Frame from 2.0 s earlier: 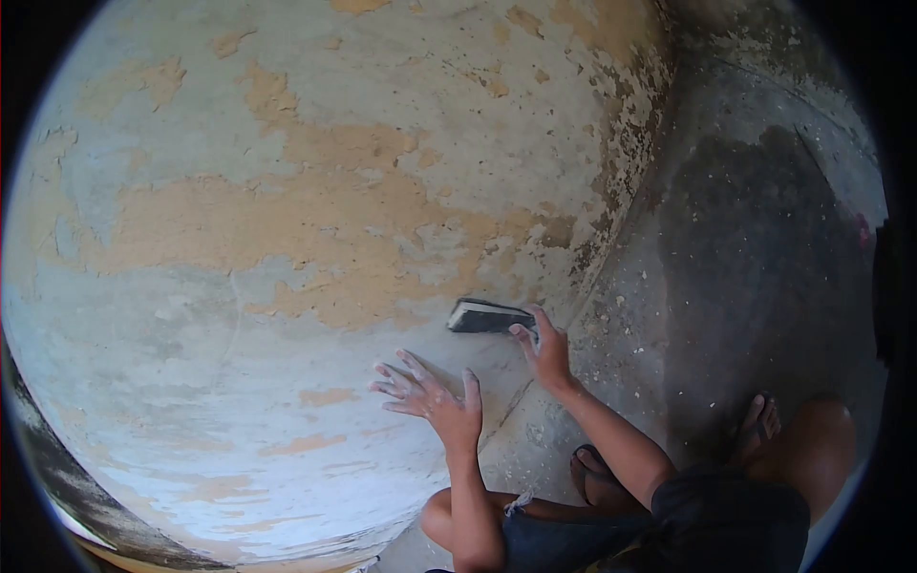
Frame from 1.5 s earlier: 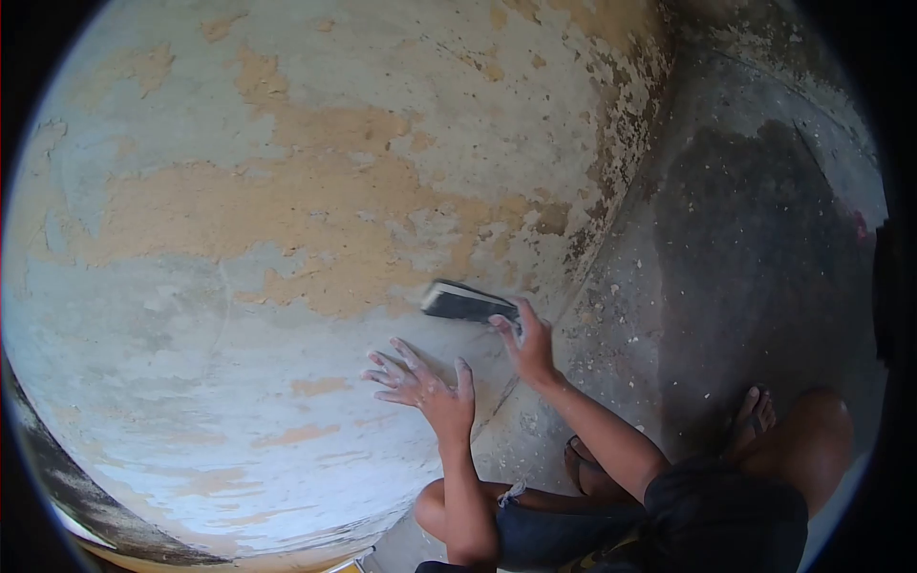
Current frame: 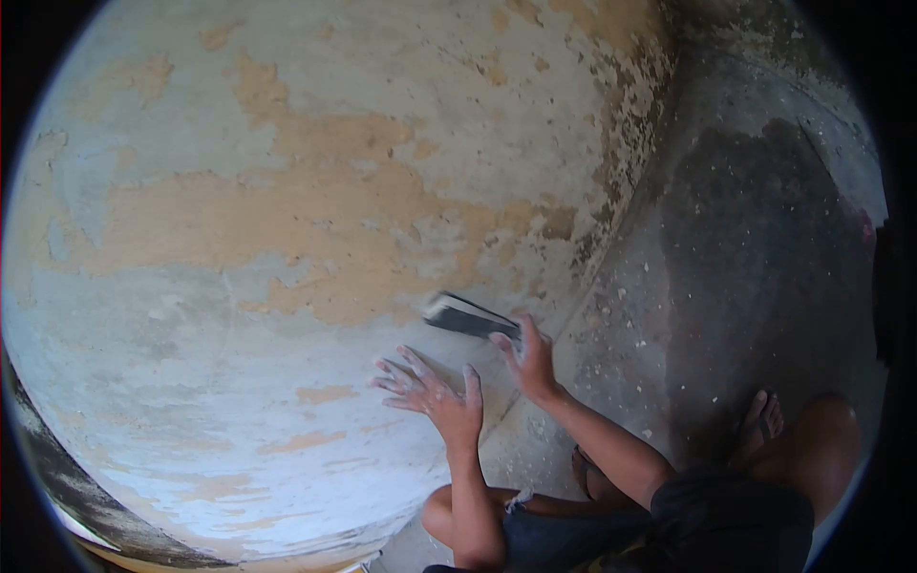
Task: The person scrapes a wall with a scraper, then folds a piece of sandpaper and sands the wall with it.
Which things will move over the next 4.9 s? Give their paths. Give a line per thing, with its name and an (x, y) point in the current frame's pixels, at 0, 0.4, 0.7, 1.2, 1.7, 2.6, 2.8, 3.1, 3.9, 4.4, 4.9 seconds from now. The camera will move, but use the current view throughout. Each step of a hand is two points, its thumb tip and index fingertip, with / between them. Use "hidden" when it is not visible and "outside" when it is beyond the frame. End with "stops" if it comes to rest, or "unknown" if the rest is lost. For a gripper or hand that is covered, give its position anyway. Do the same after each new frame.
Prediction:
folded dark sandpaper: (471, 319) (459, 320) (450, 322) (481, 322) (454, 323) (459, 315) (475, 313) (464, 309) (482, 313) (461, 310) (476, 311)
right hand: (493, 336)/(510, 320) (487, 339)/(503, 323) (476, 343)/(494, 329) (497, 339)/(516, 328) (481, 343)/(502, 332) (480, 331)/(501, 321) (485, 331)/(505, 319) (481, 335)/(502, 320) (489, 332)/(509, 320) (472, 340)/(494, 324) (487, 335)/(507, 321)

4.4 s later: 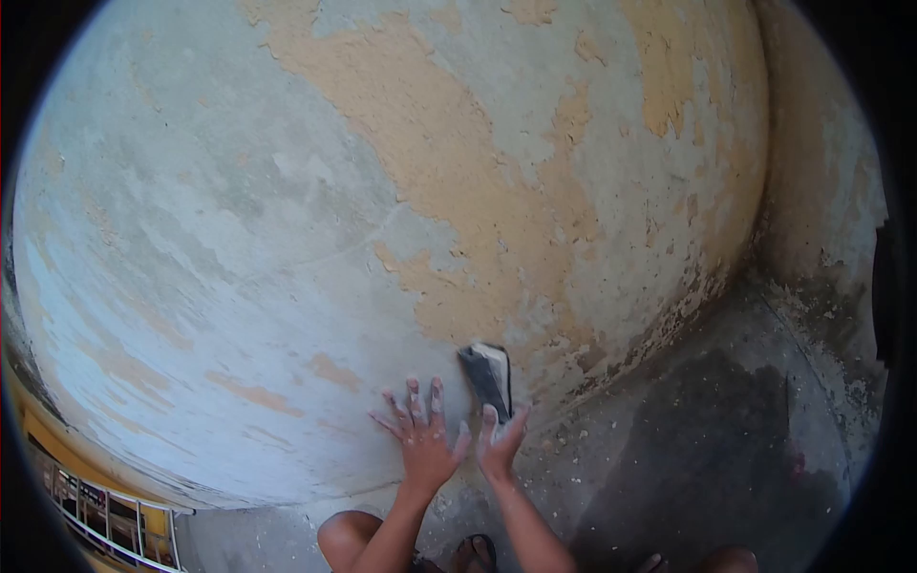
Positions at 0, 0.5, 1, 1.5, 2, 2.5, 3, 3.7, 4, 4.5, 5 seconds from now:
folded dark sandpaper: (489, 378) (495, 385) (496, 389) (499, 384) (510, 393) (506, 384) (515, 397) (507, 394) (508, 396) (491, 386) (502, 395)
right hand: (485, 407)/(505, 404) (493, 409)/(513, 407) (496, 411)/(510, 409) (500, 406)/(515, 404) (507, 407)/(521, 407) (509, 406)/(523, 404) (513, 414)/(528, 414) (505, 411)/(519, 409) stops

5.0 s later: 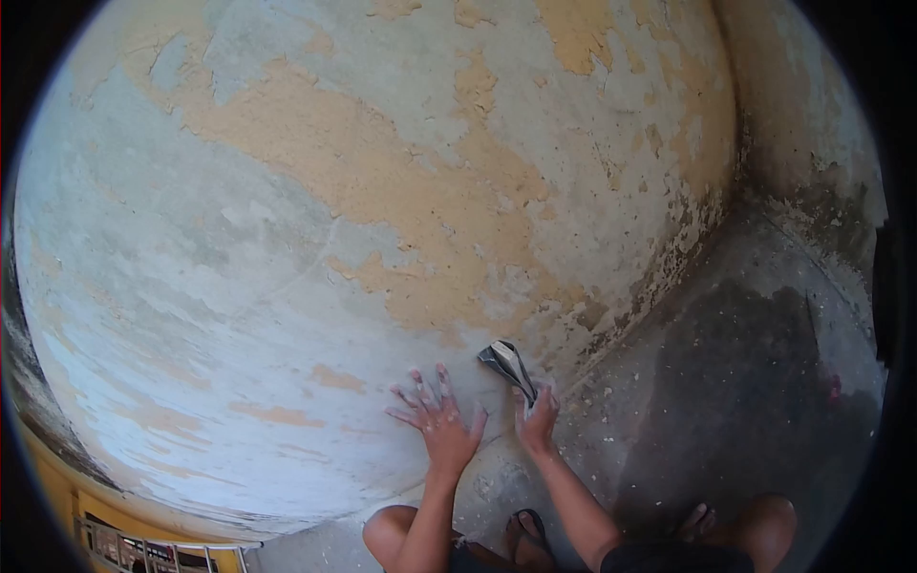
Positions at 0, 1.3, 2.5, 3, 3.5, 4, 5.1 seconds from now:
folded dark sandpaper: (509, 368) (467, 362) (447, 354) (451, 358) (450, 368) (483, 365) (437, 358)
left hand: (480, 404)/(436, 364) (482, 411)/(438, 371) (443, 413)/(392, 382) (440, 406)/(383, 378) (444, 398)/(384, 372) unknown
right hand: (511, 384)/(524, 380) (483, 382)/(497, 380) (465, 380)/(482, 377) (470, 387)/(486, 382) (468, 396)/(486, 389) (489, 392)/(507, 388) (463, 393)/(481, 382)

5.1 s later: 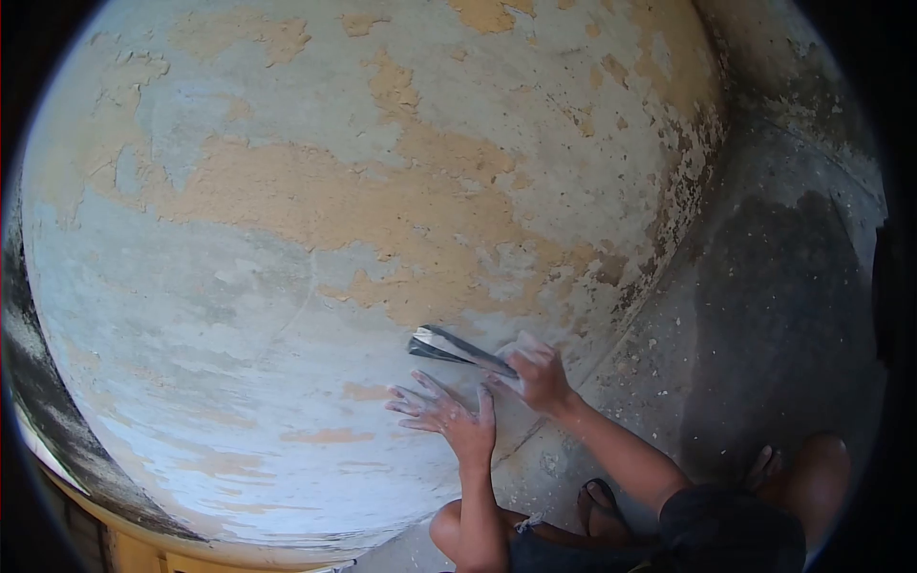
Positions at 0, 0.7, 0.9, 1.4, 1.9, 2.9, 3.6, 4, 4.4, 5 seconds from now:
folded dark sandpaper: (458, 351) (497, 358) (470, 347) (496, 356) (499, 359) (464, 351) (478, 374) (491, 364) (491, 347) (527, 351)
right hand: (492, 380)/(506, 365) (515, 382)/(532, 377) (493, 372)/(510, 363) (510, 382)/(526, 372) (514, 380)/(532, 374) (494, 381)/(512, 374) (501, 398)/(515, 392) (517, 391)/(530, 383) (512, 371)/(531, 372) (535, 369)/(552, 367)

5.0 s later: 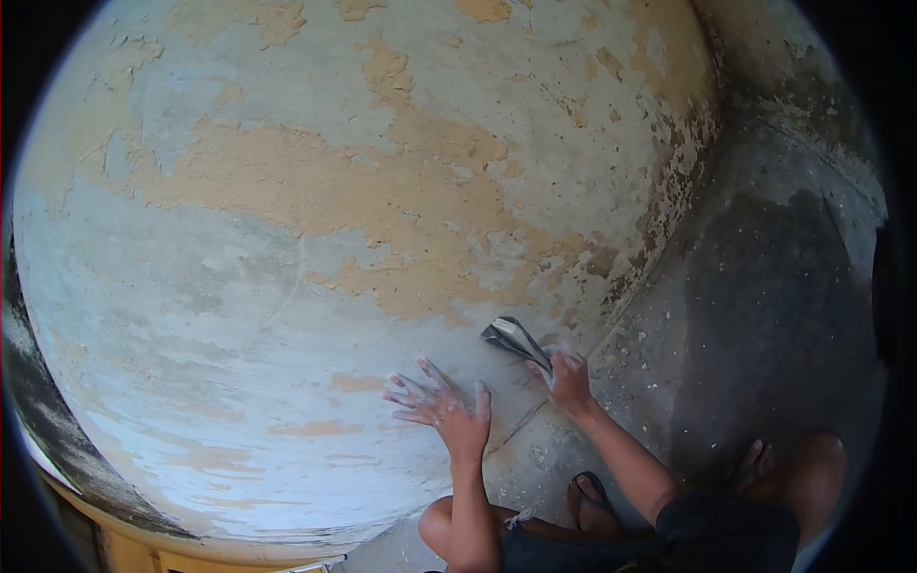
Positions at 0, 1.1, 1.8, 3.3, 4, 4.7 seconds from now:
folded dark sandpaper: (517, 342) (527, 341) (529, 335) (537, 365) (524, 376) (515, 363)
right hand: (525, 360)/(542, 358) (539, 363)/(554, 359) (544, 368)/(563, 368) (543, 391)/(560, 390) (527, 394)/(544, 398) (523, 388)/(542, 390)

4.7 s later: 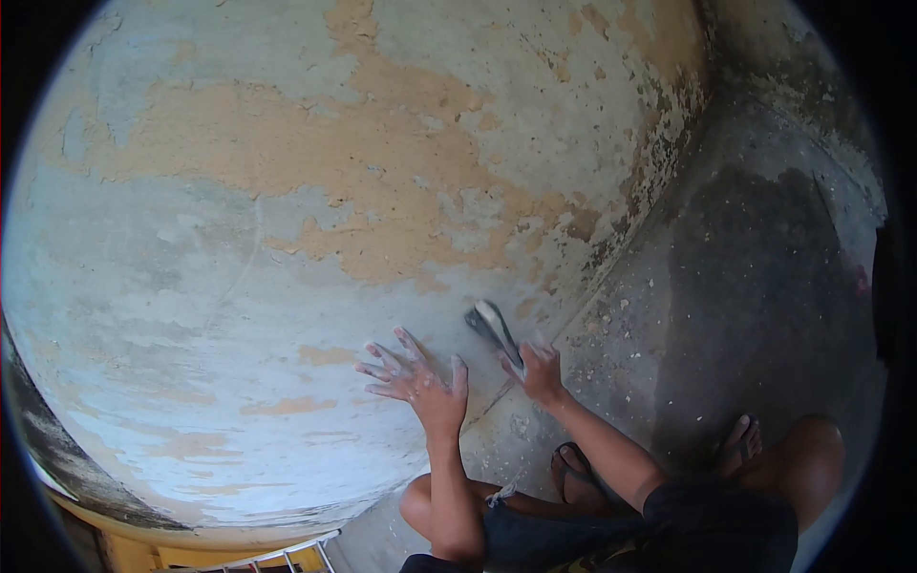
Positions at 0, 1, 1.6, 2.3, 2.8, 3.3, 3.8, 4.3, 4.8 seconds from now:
folded dark sandpaper: (493, 331) (506, 308) (522, 343) (499, 340) (509, 343) (512, 315) (514, 308) (533, 324) (527, 316)
right hand: (502, 357)/(522, 359) (519, 341)/(536, 344) (526, 360)/(542, 362) (512, 363)/(523, 355) (520, 366)/(534, 361) (530, 341)/(542, 333) (526, 333)/(539, 327) (542, 345)/(552, 339) (533, 343)/(548, 341)

